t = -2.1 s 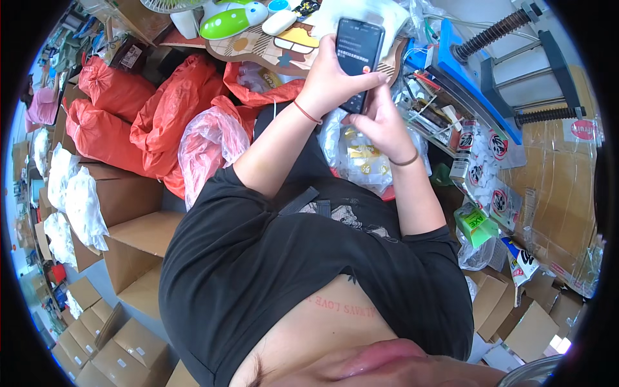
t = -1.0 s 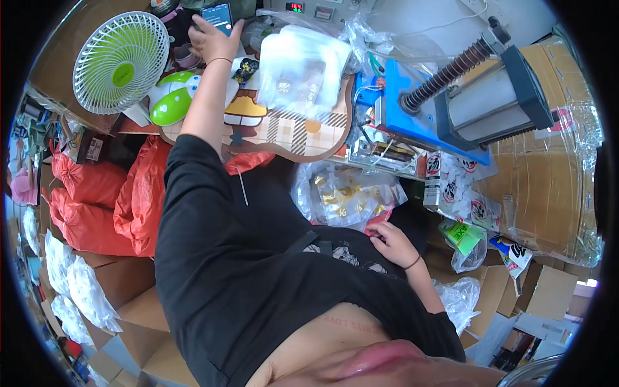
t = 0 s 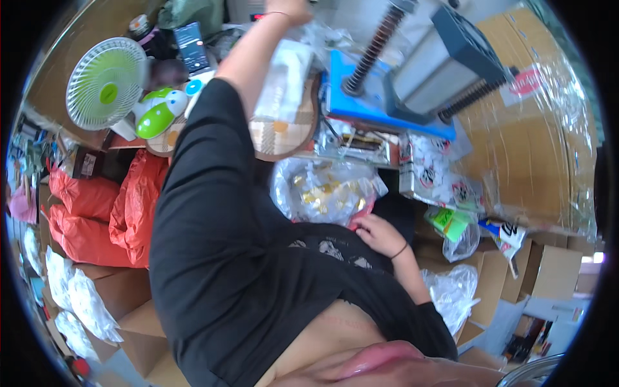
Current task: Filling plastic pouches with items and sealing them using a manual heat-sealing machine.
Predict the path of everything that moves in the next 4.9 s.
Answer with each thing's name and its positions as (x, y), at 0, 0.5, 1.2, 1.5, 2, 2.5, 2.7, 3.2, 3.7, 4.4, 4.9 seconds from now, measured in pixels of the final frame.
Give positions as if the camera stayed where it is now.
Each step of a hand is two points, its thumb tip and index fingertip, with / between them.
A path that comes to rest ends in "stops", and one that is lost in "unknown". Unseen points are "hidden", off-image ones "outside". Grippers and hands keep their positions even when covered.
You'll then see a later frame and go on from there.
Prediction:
clear pouch with gold label: hidden (261, 103) (285, 138) (358, 189) (362, 201) (358, 169) (358, 169) (358, 169) hidden hidden hidden
clear pouch with gold label: hidden hidden hidden hidden hidden (267, 91) (267, 84) (341, 172) (360, 198) (350, 169) (350, 169)
white plastic spout: hidden hidden (428, 178) (400, 183) (376, 176) (371, 162) (370, 157) (365, 144) hidden hidden hidden
left hand: (307, 10)/outside (268, 158)/(273, 135) (282, 152)/(284, 146) (355, 195)/(346, 196) (363, 205)/(367, 198) (335, 145)/(325, 133) (278, 121)/(275, 100) (326, 179)/(323, 176) (362, 205)/(366, 200) (277, 174)/(269, 175) (276, 171)/(269, 168)
right hand: (360, 230)/(355, 223) (427, 180)/(427, 170) (421, 174)/(425, 164) (396, 177)/(392, 171) (418, 153)/(416, 144) (416, 160)/(419, 154) (419, 156)/(423, 152) (379, 169)/(377, 165) (403, 162)/(401, 157) (378, 200)/(375, 200) (369, 186)/(366, 189)

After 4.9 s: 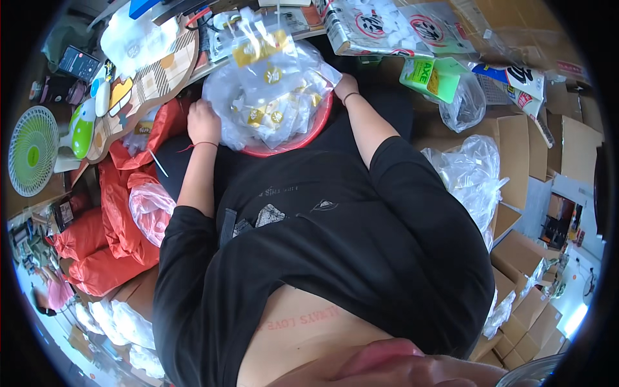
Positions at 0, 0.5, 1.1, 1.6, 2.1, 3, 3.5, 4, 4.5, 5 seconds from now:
clear plastic bag full of pouches: (271, 104) (221, 153) (122, 238) (75, 278) (99, 226) (129, 194) (134, 193) (142, 165) (125, 172) (142, 146)
left hand: (210, 104)/(204, 105) (228, 135)/(223, 144) (263, 130)/(259, 129) (296, 127)/(292, 100) (273, 103)/(278, 91) (265, 111)/(260, 103) (277, 101)/(281, 101) (282, 106)/(282, 104) (277, 104)/(279, 101) (276, 111)/(277, 110)
right hand: (328, 73)/(327, 78) (357, 84)/(356, 85) (354, 96)/(354, 96) (308, 129)/(306, 122) (279, 100)/(283, 96) (274, 103)/(275, 109) (284, 96)/(292, 95) (284, 101)/(286, 99) (278, 99)/(270, 91) (292, 106)/(288, 108)

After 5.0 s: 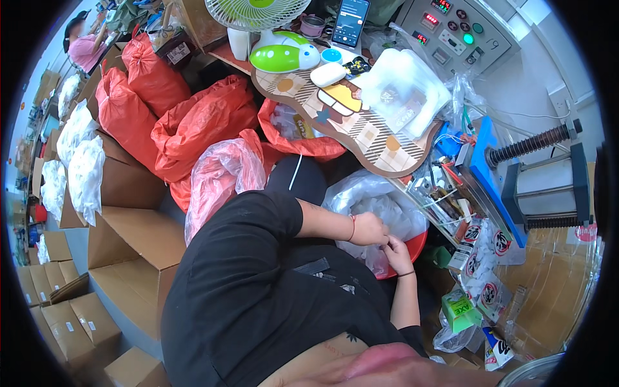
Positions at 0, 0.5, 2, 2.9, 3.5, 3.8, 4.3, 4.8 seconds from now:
left hand: (378, 241)/(378, 240) (357, 246)/(361, 246) (343, 42)/(330, 18) (351, 9)/(341, 6) (342, 15)/(333, 11) (345, 42)/(335, 16) (345, 47)/(334, 14) (346, 47)/(334, 15)
right hand: (382, 244)/(379, 242) (392, 238)/(393, 234) (372, 255)/(375, 251) stops

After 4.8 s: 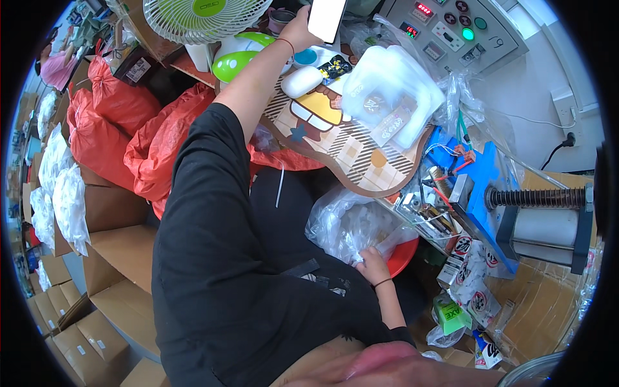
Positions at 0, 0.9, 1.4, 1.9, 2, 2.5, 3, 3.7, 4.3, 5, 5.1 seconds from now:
black smartphone: (326, 17) (326, 15) (338, 39) stops
clear plastic bag full of pouches: (356, 227) (357, 227) (360, 230) (390, 315) (416, 327) outside (395, 372) (429, 373) stops
empty clear plastic liner bag: hidden hidden hidden (337, 212) (348, 203) (362, 213) (367, 237) (369, 244) (375, 246) (371, 236) (370, 236)
left hand: (323, 42)/(308, 6) (334, 39)/(310, 9) (314, 134)/(310, 111) (340, 233)/(341, 219) (324, 227)/(334, 216) (322, 187)/(322, 169) (332, 202)/(329, 204) (342, 271)/(347, 263) (361, 235)/(370, 229) (369, 180)/(376, 173) (366, 178)/(373, 171)
right hand: (359, 263)/(361, 257) (359, 264)/(360, 257) (371, 264)/(369, 260) (431, 329)/(433, 322) (458, 343)/(471, 330) unknown

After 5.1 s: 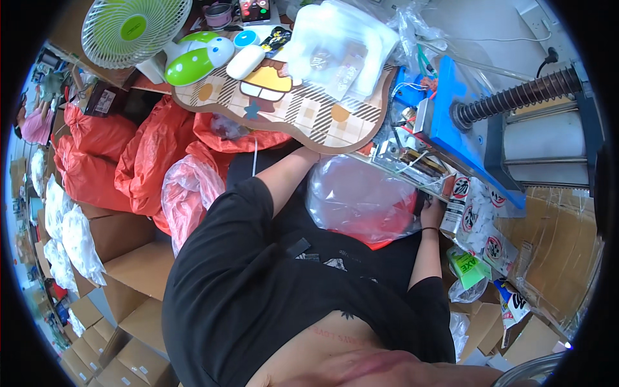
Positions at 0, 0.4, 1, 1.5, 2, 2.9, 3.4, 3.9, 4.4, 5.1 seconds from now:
clear pouch with gold label: hidden hidden hidden hidden hidden hidden (338, 68) (338, 68) (338, 68) (326, 62)
empty clear plastic liner bag: (362, 197) (362, 197) (363, 197) (358, 200) (359, 198) (356, 182) (360, 195) (370, 222) stops
left hand: (347, 140)/(353, 131) (343, 138)/(349, 129) (340, 142)/(347, 133) (325, 164)/(333, 154) (302, 197)/(321, 194) (314, 167)/(312, 144) (315, 213)/(320, 184) outside (341, 274)/(378, 258) (352, 69)/(348, 44)
right hand: (423, 200)/(432, 191) (428, 194)/(433, 183) (418, 180)/(425, 173) (402, 239)/(402, 228) (377, 259)/(376, 247) (379, 223)/(385, 217) (384, 228)/(395, 217) (477, 220)/(483, 212) (470, 201)/(478, 188) (470, 208)/(476, 199)

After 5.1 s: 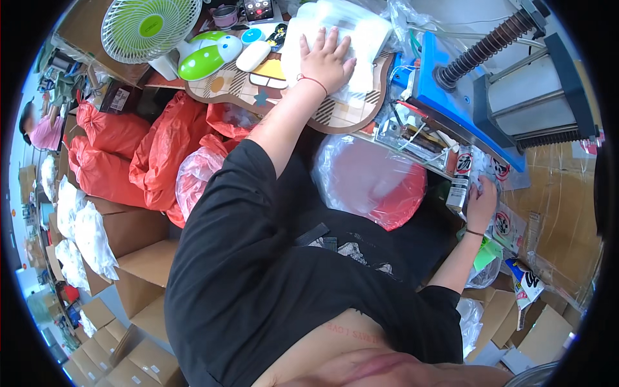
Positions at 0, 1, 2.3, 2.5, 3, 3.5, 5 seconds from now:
clear pouch with gold label: (327, 53) (330, 112) (416, 169) (418, 170) (417, 174) (417, 175) (444, 223)
white plastic spout: hidden (484, 191) (430, 129) (431, 130) hidden hidden (467, 183)
left hand: (352, 59)/(346, 36) (320, 122)/(333, 112) (416, 169)/(419, 161) (416, 170)/(419, 161) (416, 172)/(419, 163) (408, 180)/(413, 174) (333, 215)/(337, 197)
right hand: (476, 186)/(481, 178) (483, 189)/(486, 185) (471, 180)/(475, 176) (470, 181)/(474, 178) (470, 181)/(474, 179) (473, 179)/(475, 176) (454, 228)/(451, 217)

